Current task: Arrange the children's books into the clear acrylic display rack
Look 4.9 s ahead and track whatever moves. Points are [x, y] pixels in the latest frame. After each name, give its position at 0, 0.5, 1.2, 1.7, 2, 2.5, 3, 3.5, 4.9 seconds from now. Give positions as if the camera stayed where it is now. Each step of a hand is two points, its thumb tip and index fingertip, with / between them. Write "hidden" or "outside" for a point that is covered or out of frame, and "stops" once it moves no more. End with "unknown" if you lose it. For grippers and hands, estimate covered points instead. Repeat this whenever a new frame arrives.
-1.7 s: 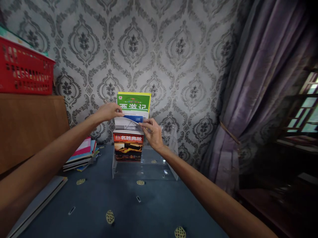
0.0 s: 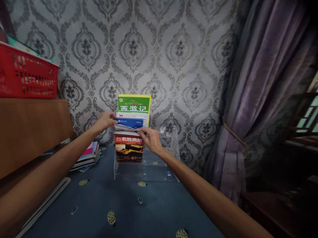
blue notice booklet: [130, 124] [130, 125] [130, 121] [131, 121] [132, 120] [116, 91] [124, 105] [130, 113] [131, 124]
left hand: [118, 122]/[116, 120] [118, 125]/[118, 126] [120, 121]/[119, 122] [122, 120]/[121, 120] [123, 118]/[123, 119] [108, 75]/[107, 74] [115, 89]/[115, 88] [123, 103]/[122, 103] [123, 117]/[125, 117]
right hand: [139, 132]/[135, 132] [139, 133]/[135, 132] [139, 128]/[138, 130] [138, 128]/[139, 132] [138, 128]/[139, 133] [139, 125]/[141, 128] unknown

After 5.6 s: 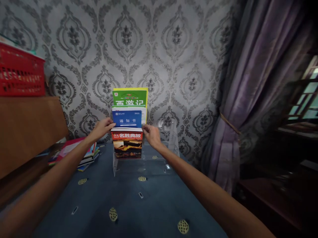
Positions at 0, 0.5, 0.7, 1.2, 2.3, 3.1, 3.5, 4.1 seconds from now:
left hand: [116, 124]/[113, 126] [114, 121]/[113, 123] [114, 118]/[112, 119] [114, 120]/[114, 120] [113, 123]/[114, 125] [109, 138]/[115, 135] [112, 138]/[115, 126] [109, 147]/[115, 133]
right hand: [143, 130]/[139, 131] [141, 127]/[139, 128] [141, 123]/[139, 125] [139, 117]/[135, 113] [141, 130]/[140, 131] [141, 135]/[140, 133] stops

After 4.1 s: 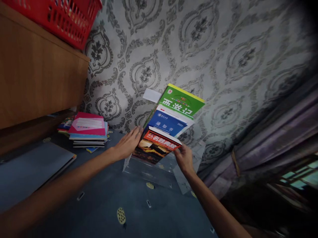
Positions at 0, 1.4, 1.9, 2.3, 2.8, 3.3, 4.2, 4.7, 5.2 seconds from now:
gray softcover notebook: [30, 171] [18, 178] [25, 176] [24, 175] hidden hidden [79, 211] outside outside
left hand: [132, 142]/[143, 130] [18, 207]/[18, 184] [6, 198]/outside [7, 196]/outside unknown
right hand: [171, 145]/[169, 142] [135, 213]/[128, 211] [135, 214]/[128, 214] [136, 214]/[128, 215] [135, 215]/[126, 219] [135, 218]/[125, 223] [139, 221]/[129, 222] outside [126, 237]/[126, 205]

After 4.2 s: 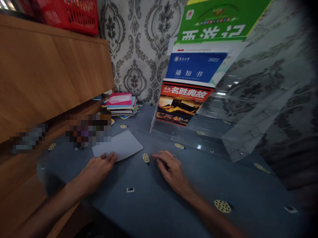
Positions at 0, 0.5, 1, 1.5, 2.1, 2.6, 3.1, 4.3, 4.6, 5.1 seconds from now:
gray softcover notebook: [117, 147] [143, 169] [144, 171] [140, 170] [142, 164] [152, 161] [151, 161] [145, 165] stops
left hand: [104, 169]/[118, 158] [129, 194]/[145, 187] [139, 179]/[144, 162] [132, 170]/[132, 149] [139, 152]/[136, 148] [135, 174]/[137, 170] [146, 158]/[149, 147] [140, 159]/[140, 152] [139, 159]/[141, 151] [148, 150]/[149, 142]
right hand: [157, 159]/[148, 158] [129, 179]/[125, 162] [150, 170]/[152, 153] [149, 176]/[153, 156] [157, 176]/[162, 151] [192, 155]/[183, 148] [149, 158]/[151, 144] [145, 170]/[145, 168] [146, 154]/[149, 143] [160, 157]/[161, 147]

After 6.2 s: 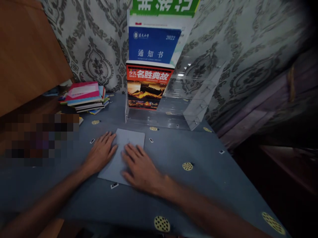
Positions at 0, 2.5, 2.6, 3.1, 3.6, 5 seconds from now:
gray softcover notebook: [124, 155] [132, 148] [131, 148] [130, 149] [129, 150] [134, 149]
left hand: [116, 144]/[116, 136] [119, 126]/[127, 132] [118, 127]/[127, 132] [117, 128]/[131, 136] [121, 129]/[131, 138] [123, 133]/[127, 136]
right hand: [122, 172]/[121, 154] [146, 141]/[141, 137] [146, 141]/[140, 137] [144, 142]/[139, 136] [143, 148]/[139, 138] [145, 142]/[140, 141]

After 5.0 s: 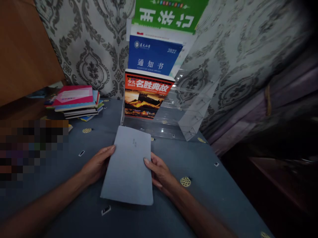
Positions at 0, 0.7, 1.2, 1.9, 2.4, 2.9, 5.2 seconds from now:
gray softcover notebook: [130, 165] [128, 169] [131, 172] [133, 173] [131, 172] [131, 143] [140, 112]
left hand: [118, 147]/[122, 149] [126, 157]/[121, 147] [137, 169]/[131, 167] [138, 169]/[136, 169] [125, 161]/[123, 151] [116, 137]/[115, 137] [127, 110]/[125, 109]
right hand: [142, 158]/[136, 154] [142, 166]/[134, 158] [148, 161]/[139, 163] [143, 164]/[138, 164] [143, 164]/[135, 159] [148, 159]/[138, 158] [151, 116]/[151, 117]

